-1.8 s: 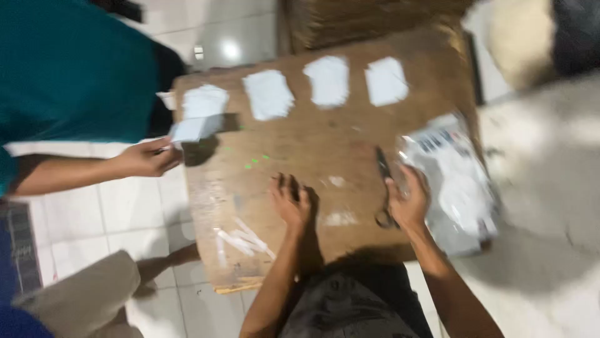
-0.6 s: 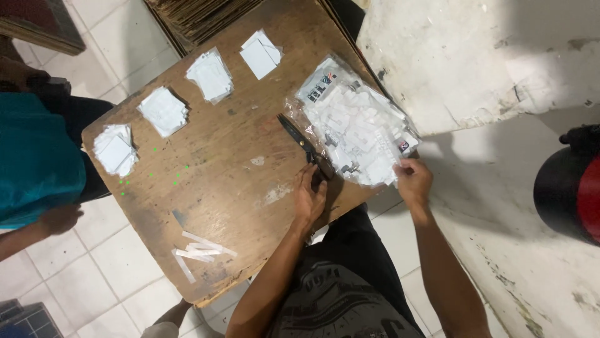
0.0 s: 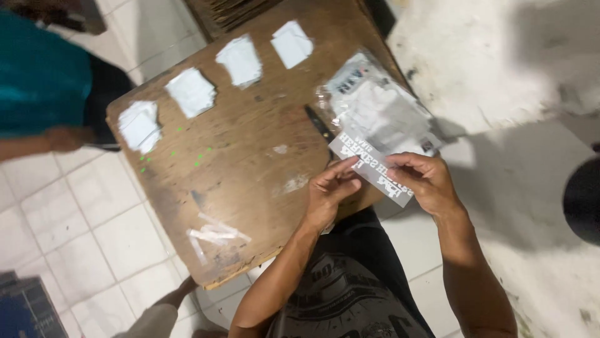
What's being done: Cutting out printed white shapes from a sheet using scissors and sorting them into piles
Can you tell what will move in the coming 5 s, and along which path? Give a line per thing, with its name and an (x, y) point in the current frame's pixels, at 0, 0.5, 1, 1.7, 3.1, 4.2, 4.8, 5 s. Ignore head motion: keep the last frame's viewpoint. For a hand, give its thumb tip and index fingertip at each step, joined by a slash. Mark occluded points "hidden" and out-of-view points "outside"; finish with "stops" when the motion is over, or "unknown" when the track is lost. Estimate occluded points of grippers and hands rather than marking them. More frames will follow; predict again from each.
black scissors: (319, 124) (319, 124) (322, 137) (333, 163) (300, 167) (320, 167) (319, 162) (321, 155)
Hermes logo transfer sheet: (371, 167) (290, 151) (245, 137) (220, 146) (222, 154) (157, 145) (163, 143) (198, 96)
left hand: (363, 184)/(355, 157) (280, 166)/(268, 152) (256, 153)/(236, 134) (227, 165)/(216, 133) (224, 166)/(225, 134) (152, 145)/(141, 129) (156, 138)/(136, 129) (190, 93)/(177, 84)
right hand: (388, 176)/(387, 161) (312, 158)/(308, 141) (321, 164)/(328, 153) (339, 181)/(335, 168) (328, 191)/(309, 164) (332, 185)/(328, 165) (327, 182)/(322, 162) (333, 178)/(329, 152)

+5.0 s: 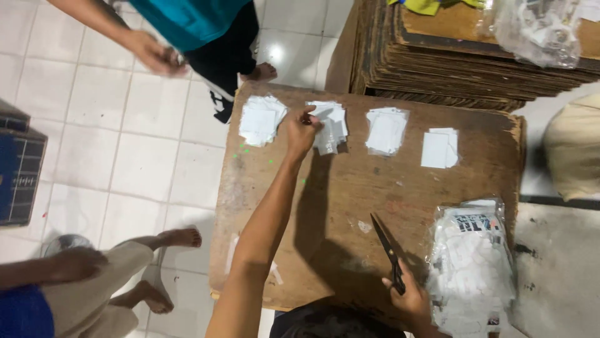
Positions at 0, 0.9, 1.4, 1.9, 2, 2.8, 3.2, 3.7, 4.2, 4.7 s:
black scissors: (391, 256) (399, 269) stops
white number transfer sheet: hidden hidden hidden hidden hidden (471, 275) (469, 276) outside (431, 292) (344, 222)
left hand: (320, 123)/(315, 108) (339, 233)/(336, 219) (340, 257)/(338, 243) (351, 264)/(351, 250) (350, 265)/(349, 251) (351, 271)/(352, 257) (353, 273)/(353, 259) (358, 285)/(359, 270) (407, 322)/(410, 297) (339, 233)/(330, 219)
right hand: (389, 285)/(401, 260) (475, 315)/(476, 311) (465, 305)/(490, 307) (467, 300)/(477, 301) (472, 307)/(485, 310) (461, 287)/(483, 291) (463, 287)/(486, 293) outside (461, 308)/(485, 296) (391, 289)/(401, 270)

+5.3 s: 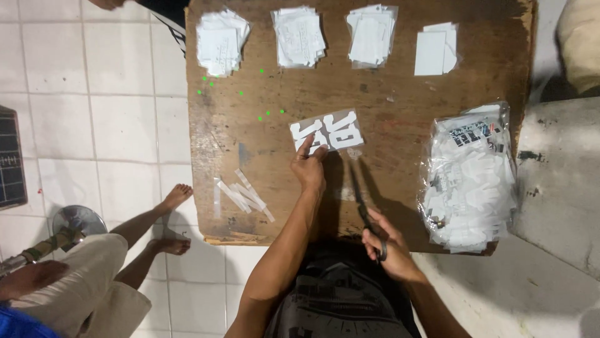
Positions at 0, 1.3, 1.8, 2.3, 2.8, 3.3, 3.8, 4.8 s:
black scissors: (364, 211) (347, 180) (348, 179) (348, 173) (374, 177) (402, 158) stops
white number transfer sheet: (325, 132) (332, 133) (335, 136) (335, 138) (304, 146) (222, 36) stops
white number cutout: hidden hidden hidden hidden (347, 133) (347, 133) (328, 103) (298, 36)
left hand: (324, 146)/(313, 135) (332, 147)/(316, 138) (334, 150)/(319, 141) (338, 154)/(322, 144) (313, 168)/(306, 151) (222, 53)/(197, 33) (233, 110)/(210, 101) (382, 177)/(382, 160)
right hand: (365, 235)/(366, 208) (346, 198)/(350, 183) (346, 199)/(351, 183) (344, 189)/(350, 173) (361, 187)/(379, 169) (372, 160)/(375, 147) (329, 109)/(331, 85) (459, 231)/(465, 232)

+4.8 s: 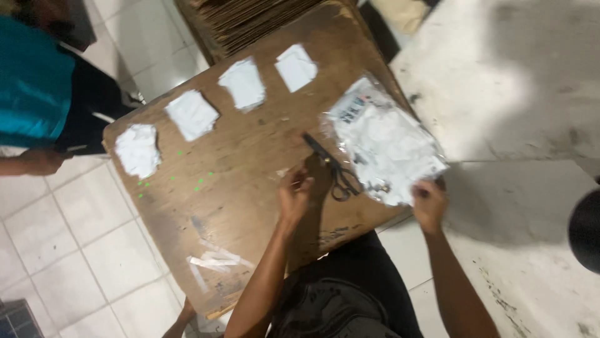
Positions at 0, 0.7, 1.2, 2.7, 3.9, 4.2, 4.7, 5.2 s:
black scissors: (332, 166) (332, 166) (332, 166) (332, 166) (299, 213) (295, 203) (297, 203) (297, 197)
white handprint transfer sheet: hidden hidden (412, 174) (259, 175) (256, 170) (253, 167) (258, 167) (258, 168)
left hand: (312, 179)/(304, 166) (351, 171)/(335, 150) (337, 190)/(327, 173) (271, 189)/(261, 184) (267, 178)/(258, 173) (266, 173)/(253, 172) stops
right hand: (412, 185)/(415, 183) (399, 171)/(423, 152) (414, 173)/(415, 167) (283, 172)/(288, 167) (304, 229)/(300, 216) (294, 214)/(293, 206) (295, 217)/(296, 205) (297, 210)/(296, 200)

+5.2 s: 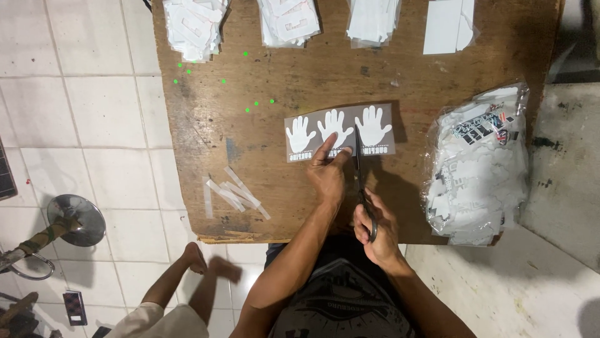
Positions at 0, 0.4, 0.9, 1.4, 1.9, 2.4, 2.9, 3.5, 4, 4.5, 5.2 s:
black scissors: (362, 186) (367, 184) (363, 174) (371, 173) (412, 151) (368, 212) (364, 198) (369, 193) (374, 189) (379, 189) (427, 236)
white handprint transfer sheet: (339, 132) (341, 134) (331, 141) (316, 149) (345, 139) (349, 139) (351, 139) (355, 141) (351, 143) (340, 147) (310, 160)
left hand: (350, 148)/(332, 131) (355, 151)/(337, 134) (350, 155)/(334, 139) (344, 165)/(330, 149) (345, 153)/(329, 137) (347, 155)/(335, 141) (354, 155)/(339, 140) (352, 157)/(337, 141) (357, 161)/(342, 143) (354, 167)/(341, 149) (317, 180)/(307, 161)
right hand: (360, 205)/(360, 189) (368, 204)/(367, 187) (362, 188)/(359, 180) (359, 185)/(365, 167) (394, 164)/(411, 146) (367, 228)/(357, 206) (359, 212)/(357, 199) (364, 210)/(364, 194) (368, 201)/(369, 185) (365, 195)/(370, 177) (373, 156)/(379, 131)

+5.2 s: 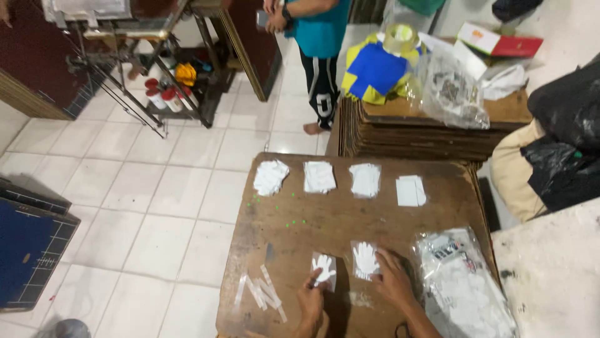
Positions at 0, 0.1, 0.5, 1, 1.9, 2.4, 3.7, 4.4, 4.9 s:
white handprint transfer sheet: (323, 269) (323, 269) (322, 263) (339, 265) (296, 261) (292, 229) (364, 180) stops
white handprint cutout: (366, 260) (364, 261) (356, 270) (340, 267) (289, 252) (309, 198) (318, 178) stops
left hand: (328, 284)/(321, 269) (327, 284)/(320, 269) (328, 267)/(322, 261) (329, 265)/(328, 265) (285, 258)/(286, 258) (290, 227)/(285, 223) (315, 247)/(306, 236) (372, 303)/(369, 288) (364, 308)/(362, 294)
right hand: (374, 275)/(376, 254) (366, 273)/(367, 246) (354, 280)/(356, 263) (344, 278)/(355, 260) (281, 189)/(286, 185) (321, 209)/(319, 205) (383, 220)/(390, 213) (457, 327)/(491, 328) (468, 329)/(478, 329)

